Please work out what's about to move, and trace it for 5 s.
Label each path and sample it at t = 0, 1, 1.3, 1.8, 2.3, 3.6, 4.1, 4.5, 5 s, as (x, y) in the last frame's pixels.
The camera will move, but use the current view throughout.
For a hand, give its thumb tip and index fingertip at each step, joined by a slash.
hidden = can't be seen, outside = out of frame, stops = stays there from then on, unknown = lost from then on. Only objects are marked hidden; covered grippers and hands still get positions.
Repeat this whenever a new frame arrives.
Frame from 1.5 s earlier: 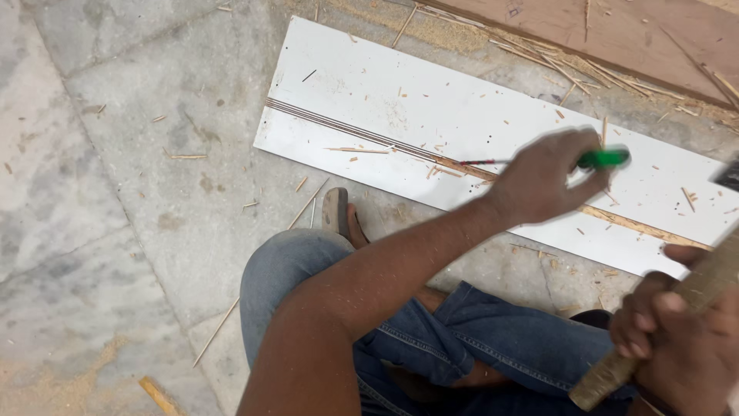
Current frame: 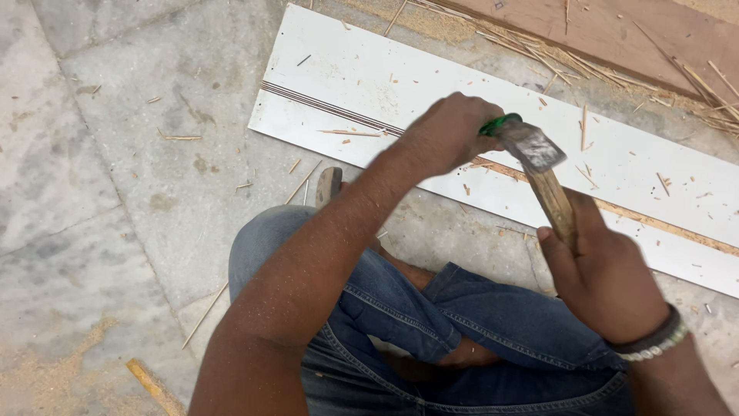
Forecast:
green-handled screwdriver: (483, 131) (419, 84) (419, 117) (410, 131) (404, 131) (511, 142) (503, 176) (451, 213) (483, 78)
wooden-handled hammer: (559, 214) (546, 183) (524, 183) (571, 186) (581, 182) stops
left hand: (509, 149)/(496, 140) (430, 42)/(440, 62) (467, 128)/(455, 117) (455, 145)/(451, 137) (456, 139)/(443, 122) (542, 152)/(535, 137) (516, 189)/(518, 182) (440, 216)/(471, 208) (420, 191)/(422, 98)
right hand: (544, 232)/(559, 201) (518, 195)/(521, 184) (510, 195)/(524, 171) (552, 195)/(575, 172) (461, 182)/(464, 176) (553, 138)/(556, 118) (567, 169)/(529, 196) (429, 244)/(429, 266) outside/(499, 14)

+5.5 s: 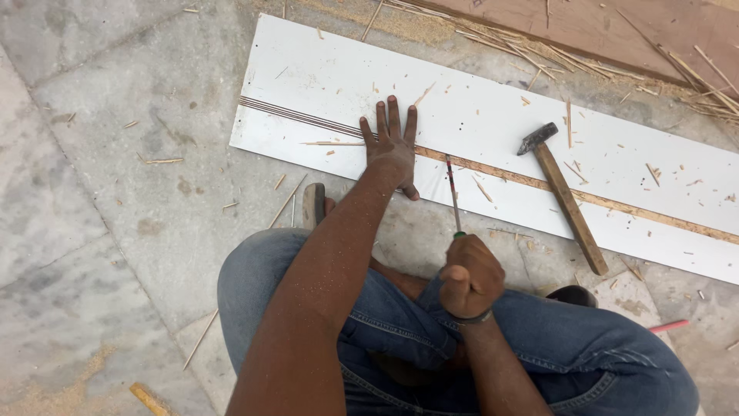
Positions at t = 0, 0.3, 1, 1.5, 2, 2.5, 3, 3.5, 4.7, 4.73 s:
green-handled screwdriver: (457, 220) (470, 218) (473, 210) (472, 216) (474, 218) (491, 104) (514, 130) (489, 205) (641, 157) (647, 159)
left hand: (414, 199)/(410, 105) (411, 200)/(406, 105) (412, 198)/(406, 103) (413, 197)/(408, 101) (413, 198)/(408, 103) (413, 197)/(409, 101) (414, 194)/(410, 98) (419, 193)/(414, 109) (459, 168)/(454, 130) (460, 172)/(455, 137)
right hand: (457, 259)/(451, 274) (483, 256)/(465, 269) (477, 242)/(463, 257) (477, 256)/(468, 268) (485, 251)/(470, 268) (540, 21)/(515, 66) (601, 63)/(575, 98) (510, 222)/(489, 224) (701, 120)/(683, 135) (702, 125)/(684, 140)

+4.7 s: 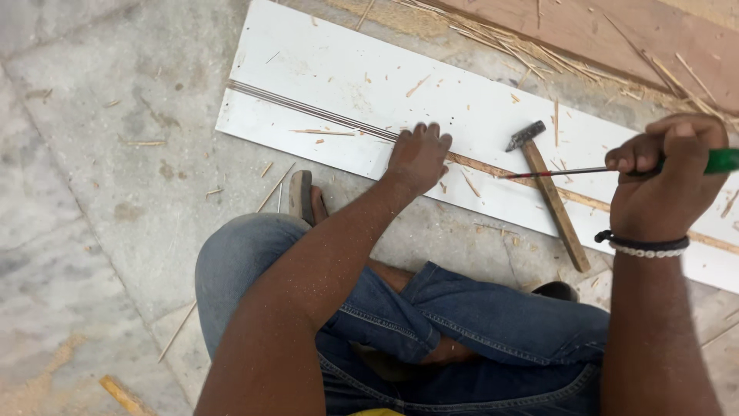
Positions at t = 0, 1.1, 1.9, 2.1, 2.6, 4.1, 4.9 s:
green-handled screwdriver: (618, 169) (593, 189) (552, 171) (524, 163) (483, 167) (427, 219) (427, 222)
left hand: (443, 175)/(439, 140) (439, 180)/(434, 137) (435, 194)/(431, 116) (421, 186)/(415, 108) (382, 135)/(357, 90) (292, 64)/(234, 63) (290, 63)/(229, 58)
right hand: (668, 139)/(651, 151) (711, 192)/(653, 177) (656, 163)/(631, 164) (622, 152)/(595, 149) (520, 178)/(523, 174) (432, 247)/(435, 226) (445, 255)/(436, 232)

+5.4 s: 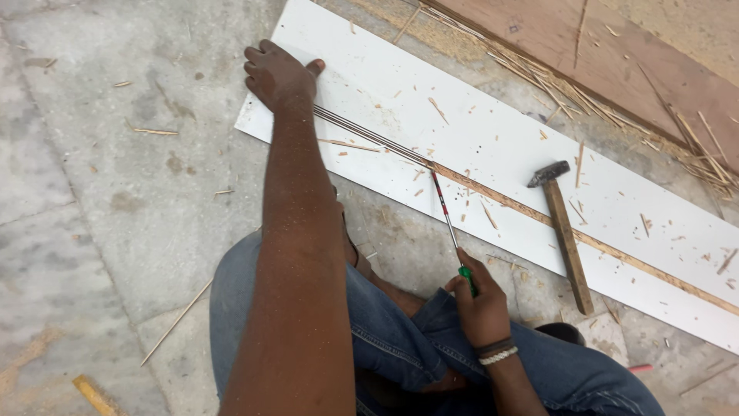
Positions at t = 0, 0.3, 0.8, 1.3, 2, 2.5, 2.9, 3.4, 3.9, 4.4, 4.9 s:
green-handled screwdriver: (454, 239) (459, 243) (452, 237) (458, 234) (508, 210) (507, 206) (510, 202) (527, 188) (529, 199) (530, 209) (533, 213)
long white grooved board: (517, 199) (517, 199) (517, 199) (517, 199) (517, 199) (517, 199) (517, 199) (531, 203) (545, 219) stops
left hand: (321, 62)/(261, 52) (376, 58)/(346, 43) (424, 143)/(427, 141) (413, 43)/(410, 32) (405, 142)/(405, 62) (410, 148)/(408, 58) (421, 105)/(394, 47) (316, 54)/(248, 47) (417, 79)/(384, 30) (588, 226)/(579, 208) (571, 228)/(570, 214)
right hand: (461, 278)/(461, 248) (469, 276)/(466, 250) (465, 265)/(456, 240) (471, 268)/(464, 243) (540, 227)/(529, 222) (565, 199)/(563, 187) (567, 206)/(559, 197) (580, 195)/(586, 180) (598, 181)/(593, 170) (653, 175)/(619, 168) (629, 181)/(599, 198)

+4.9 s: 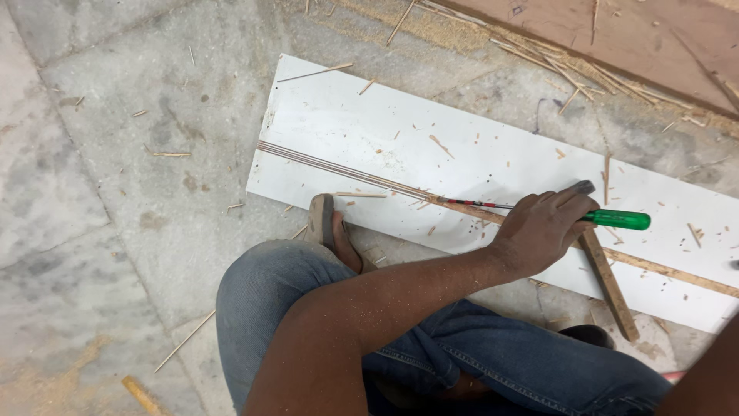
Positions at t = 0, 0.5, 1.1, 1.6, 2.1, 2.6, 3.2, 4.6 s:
green-handled screwdriver: (545, 211) (539, 202) (498, 196) (465, 160) (461, 156) (453, 152) (454, 157) (467, 269)
left hand: (588, 228)/(588, 212) (574, 220)/(571, 189) (520, 183)/(510, 178) (482, 147)/(475, 158) (474, 141)/(469, 158) (469, 139)/(463, 152) (470, 141)/(465, 156) (508, 283)/(496, 269)
right hand: (649, 176)/(619, 193) (717, 175)/(648, 198) (580, 157)/(547, 191) (466, 74)/(481, 135) (481, 65)/(482, 129) (479, 65)/(478, 125) (465, 71)/(475, 131) (478, 293)/(489, 269)

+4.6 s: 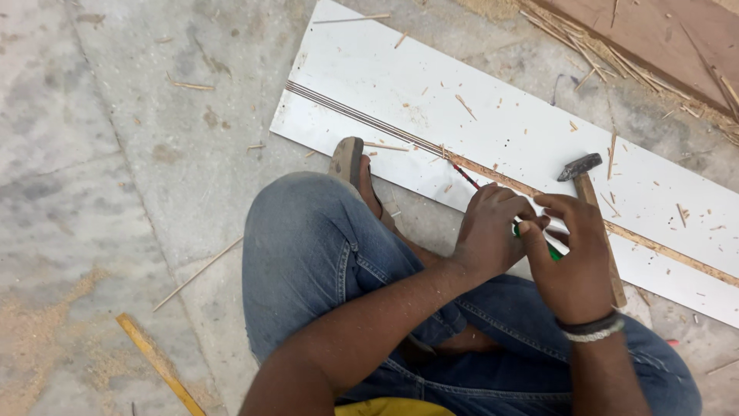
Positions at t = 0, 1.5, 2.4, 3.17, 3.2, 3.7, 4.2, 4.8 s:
green-handled screwdriver: (506, 213) (478, 228) (487, 215) (482, 233) (483, 235) (484, 231) (471, 232) (542, 210)
left hand: (539, 229)/(528, 218) (464, 103)/(455, 58) (461, 106)/(456, 63) (463, 106)/(453, 60) (464, 107)/(453, 60) (464, 106)/(455, 59) (464, 106)/(453, 58) (476, 99)/(467, 88)
right hand: (524, 228)/(535, 206) (481, 270)/(486, 244) (494, 242)/(496, 224) (499, 271)/(494, 243) (502, 272)/(494, 244) (506, 260)/(491, 242) (481, 265)/(474, 245) (546, 246)/(531, 227)

